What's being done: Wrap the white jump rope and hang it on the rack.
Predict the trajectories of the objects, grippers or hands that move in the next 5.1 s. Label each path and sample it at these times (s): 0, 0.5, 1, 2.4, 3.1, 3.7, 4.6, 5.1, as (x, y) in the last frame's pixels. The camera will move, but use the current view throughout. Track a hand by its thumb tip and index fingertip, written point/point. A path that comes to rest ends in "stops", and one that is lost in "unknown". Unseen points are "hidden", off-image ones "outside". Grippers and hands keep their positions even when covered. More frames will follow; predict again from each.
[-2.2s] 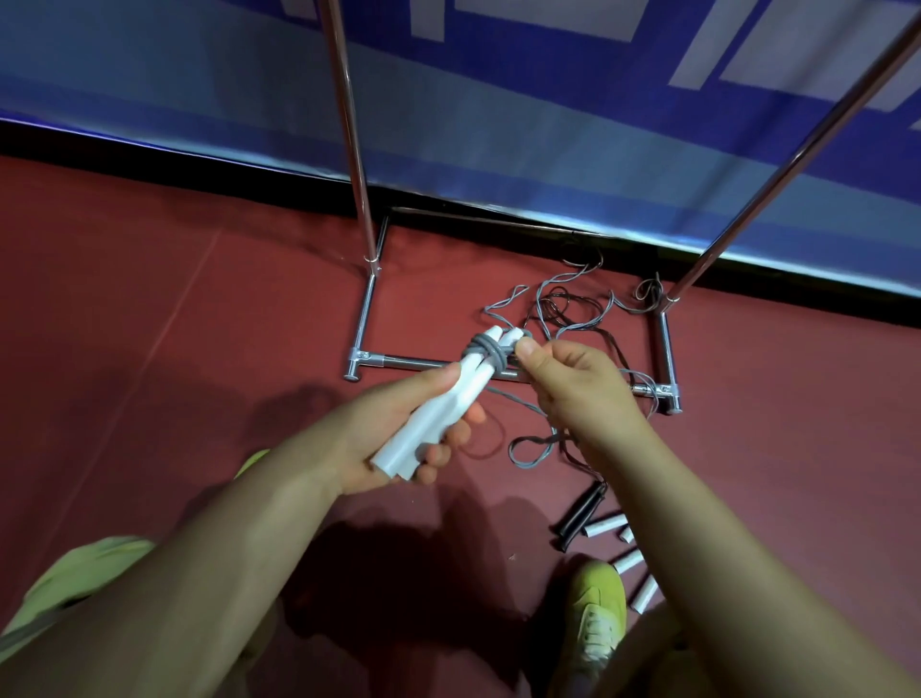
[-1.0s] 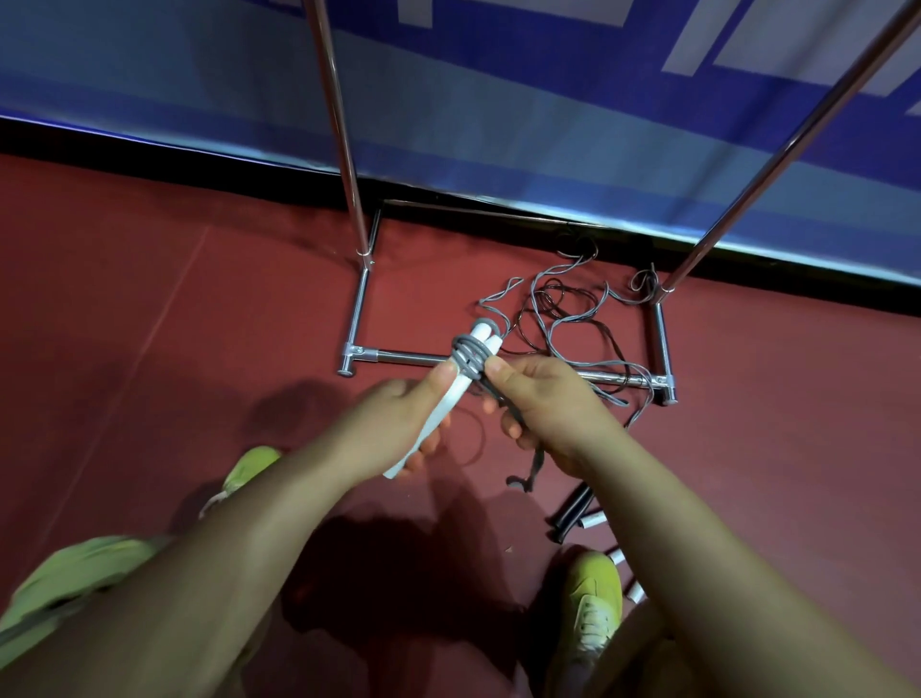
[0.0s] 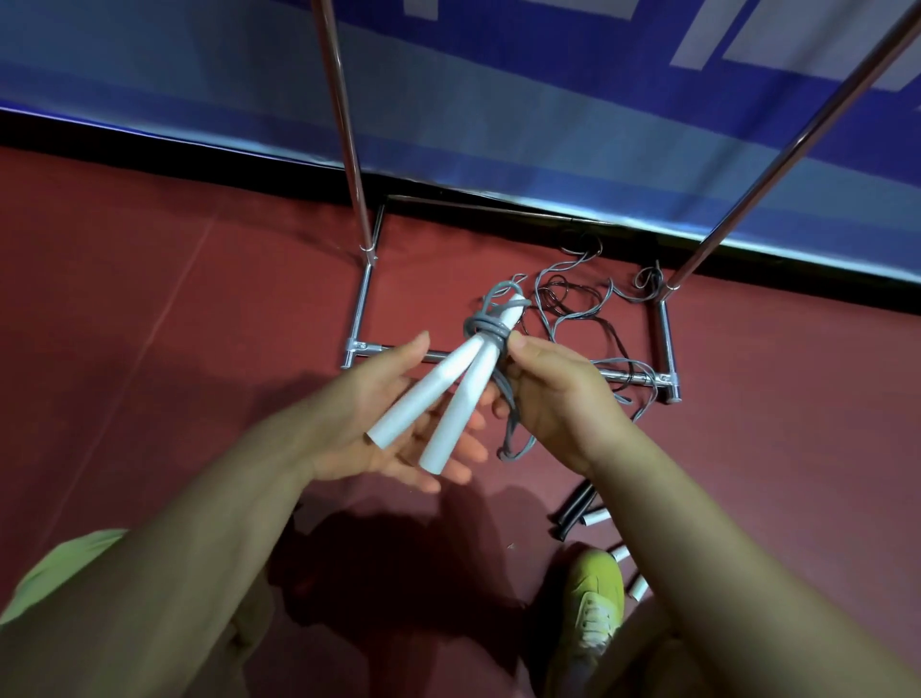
white-handled jump rope with gray cord: (466, 368) (461, 362) (457, 367) (468, 336) (465, 368) (428, 359) (458, 377) (459, 373)
left hand: (437, 341)/(490, 432) (434, 406)/(442, 423) (478, 396)/(474, 408) (460, 358)/(474, 390) (427, 327)/(532, 408) (452, 371)/(440, 396) (452, 345)/(484, 435) (452, 371)/(432, 409)
right hand: (503, 339)/(470, 364) (500, 343)/(495, 381) (488, 345)/(476, 361) (521, 320)/(523, 337) (504, 336)/(513, 348) (496, 331)/(476, 354) (491, 326)/(487, 380) (489, 337)/(481, 361)

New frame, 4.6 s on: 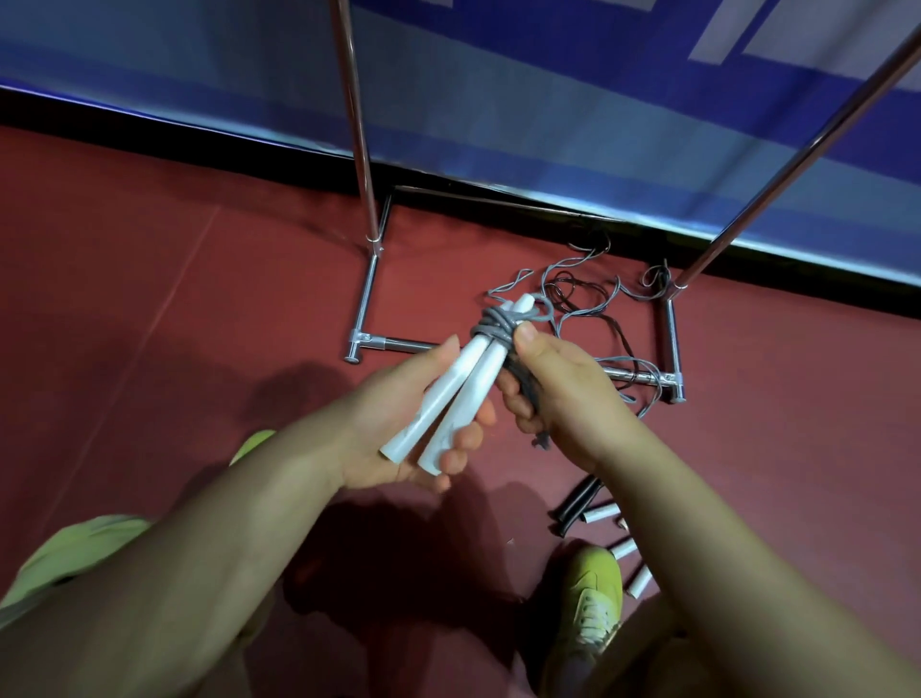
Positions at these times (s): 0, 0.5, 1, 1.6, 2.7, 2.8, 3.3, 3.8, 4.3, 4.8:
left hand: (464, 338)/(494, 431) (461, 365)/(440, 403) (467, 353)/(503, 414) (457, 370)/(458, 426) (488, 365)/(479, 431) (496, 376)/(477, 424) (482, 398)/(434, 390) (445, 324)/(527, 410) (468, 409)/(446, 392) (466, 364)/(495, 431)
right hand: (503, 320)/(498, 375) (501, 332)/(491, 356) (499, 334)/(498, 316) (513, 346)/(506, 359) (501, 346)/(495, 349) (502, 343)/(494, 356) (490, 346)/(500, 350) (504, 317)/(509, 295) (499, 349)/(515, 315) (506, 333)/(505, 305)

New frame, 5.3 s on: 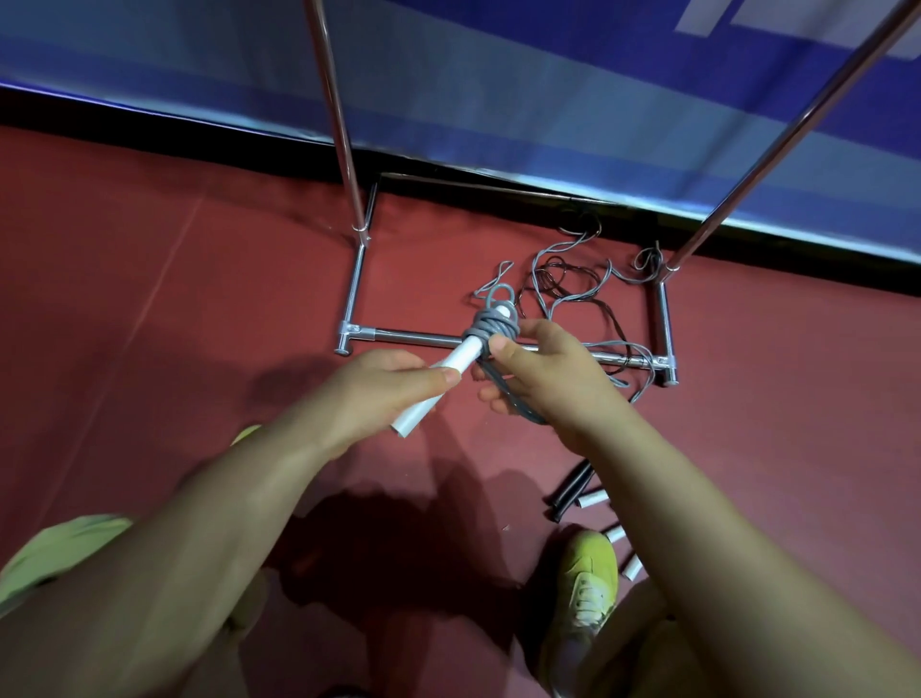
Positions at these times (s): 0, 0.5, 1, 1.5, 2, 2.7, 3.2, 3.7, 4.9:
white-handled jump rope with gray cord: (462, 355) (467, 362) (471, 383) (462, 363) (457, 362) (468, 355) (462, 369) (463, 370) (457, 353)
left hand: (463, 372)/(442, 394) (432, 332)/(469, 379) (451, 360)/(477, 433) (438, 354)/(453, 386) (454, 390)/(427, 366) (438, 328)/(462, 441) (444, 351)/(437, 423) (455, 387)/(411, 384) (451, 353)/(426, 396)
right hand: (488, 337)/(492, 333) (476, 346)/(490, 292) (484, 358)/(488, 340) (491, 345)/(493, 346) (465, 337)/(488, 337) (493, 338)/(482, 317) (480, 344)/(494, 349) (467, 362)/(481, 354) (491, 343)/(488, 343)

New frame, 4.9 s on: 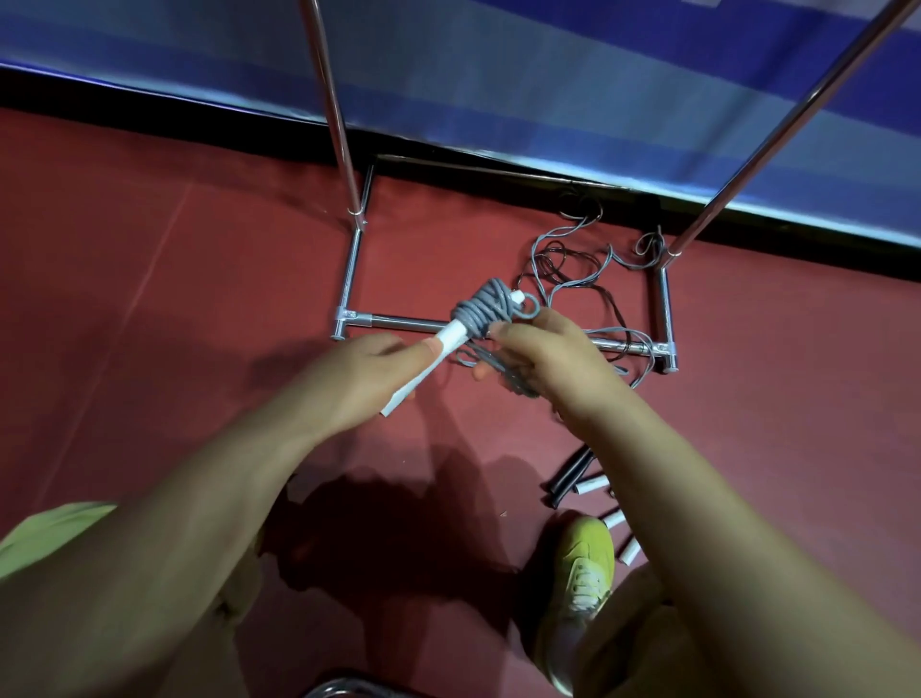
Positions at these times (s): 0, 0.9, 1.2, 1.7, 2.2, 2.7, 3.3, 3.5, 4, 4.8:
white-handled jump rope with gray cord: (452, 337) (460, 327) (456, 332) (458, 345) (461, 320) (458, 329) (456, 335) (454, 337) (458, 317) (459, 331)
left hand: (445, 337)/(420, 381) (429, 317)/(468, 398) (439, 322)/(456, 380) (451, 379)/(418, 371) (413, 318)/(469, 383) (428, 319)/(432, 393) (442, 353)/(421, 366) (455, 371)/(412, 366) (427, 310)/(475, 368) (450, 333)/(436, 360)
right hand: (487, 327)/(484, 327) (483, 311)/(475, 296) (490, 318)/(487, 326) (461, 328)/(476, 328) (479, 326)/(496, 266) (478, 331)/(506, 299) (468, 324)/(474, 326) (463, 334)/(479, 307) (486, 328)/(485, 272) (463, 327)/(481, 316)

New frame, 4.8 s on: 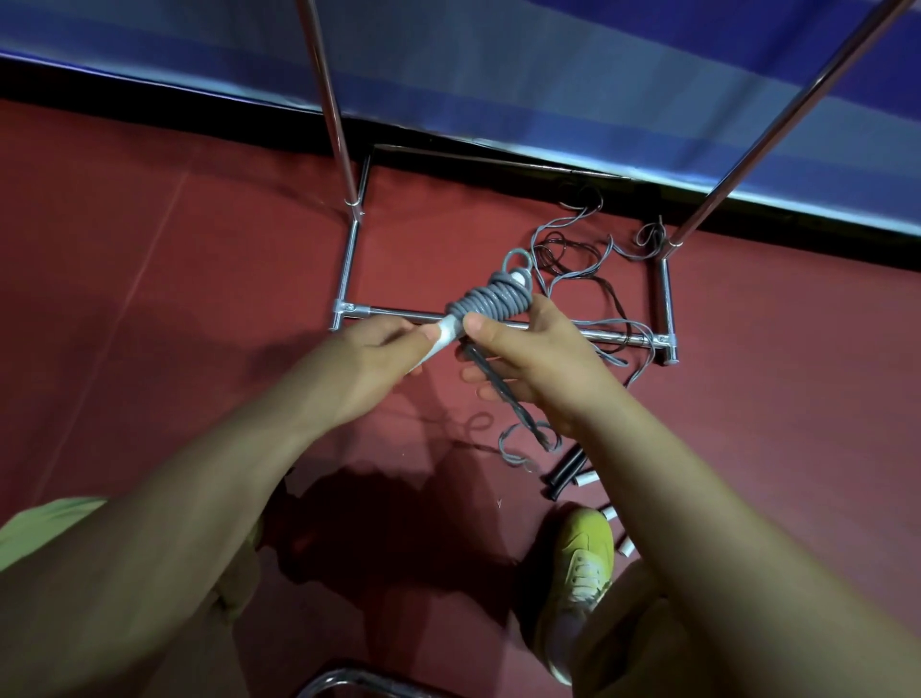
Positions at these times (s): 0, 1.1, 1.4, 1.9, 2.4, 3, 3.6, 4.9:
left hand: (447, 324)/(433, 352) (443, 328)/(461, 384) (431, 325)/(445, 384) (438, 329)/(412, 378) (463, 355)/(434, 355) (423, 303)/(466, 374) (421, 315)/(442, 367) (423, 309)/(459, 385)
right hand: (460, 319)/(479, 307) (469, 328)/(486, 297) (467, 334)/(484, 315) (473, 317)/(471, 327) (462, 319)/(464, 308) (466, 316)/(459, 313) (464, 327)/(465, 338) (466, 323)/(466, 290)

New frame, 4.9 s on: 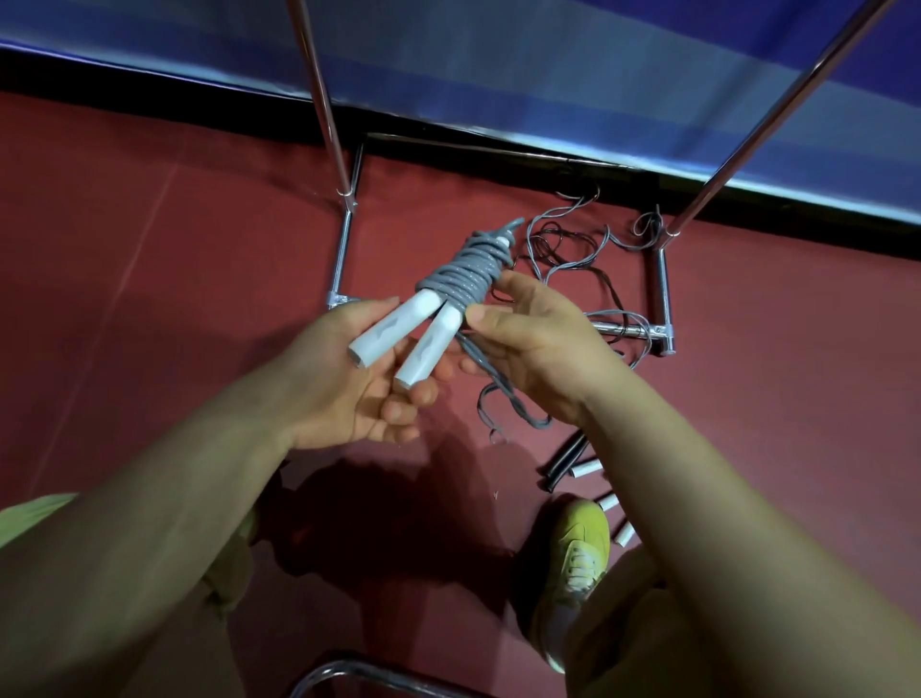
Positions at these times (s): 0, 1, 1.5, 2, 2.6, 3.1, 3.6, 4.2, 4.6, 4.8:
white-handled jump rope with gray cord: (446, 296) (449, 326) (454, 293) (450, 310) (451, 328) (450, 322) (451, 308) (449, 323) stops
left hand: (413, 301)/(449, 378) (451, 349)/(400, 375) (414, 308)/(479, 375) (417, 306)/(436, 369) (413, 322)/(400, 378) (464, 370)/(429, 369) (425, 302)/(449, 384) (420, 310)/(429, 385) (440, 346)/(401, 363) (451, 361)/(408, 361)
right hand: (457, 314)/(458, 281) (446, 317)/(451, 331) (472, 307)/(460, 285) (460, 319)/(459, 311) (464, 310)/(456, 343) (451, 332)/(445, 336) (456, 315)/(457, 321) (453, 330)/(476, 340) (453, 314)/(444, 338) (453, 319)/(448, 328)

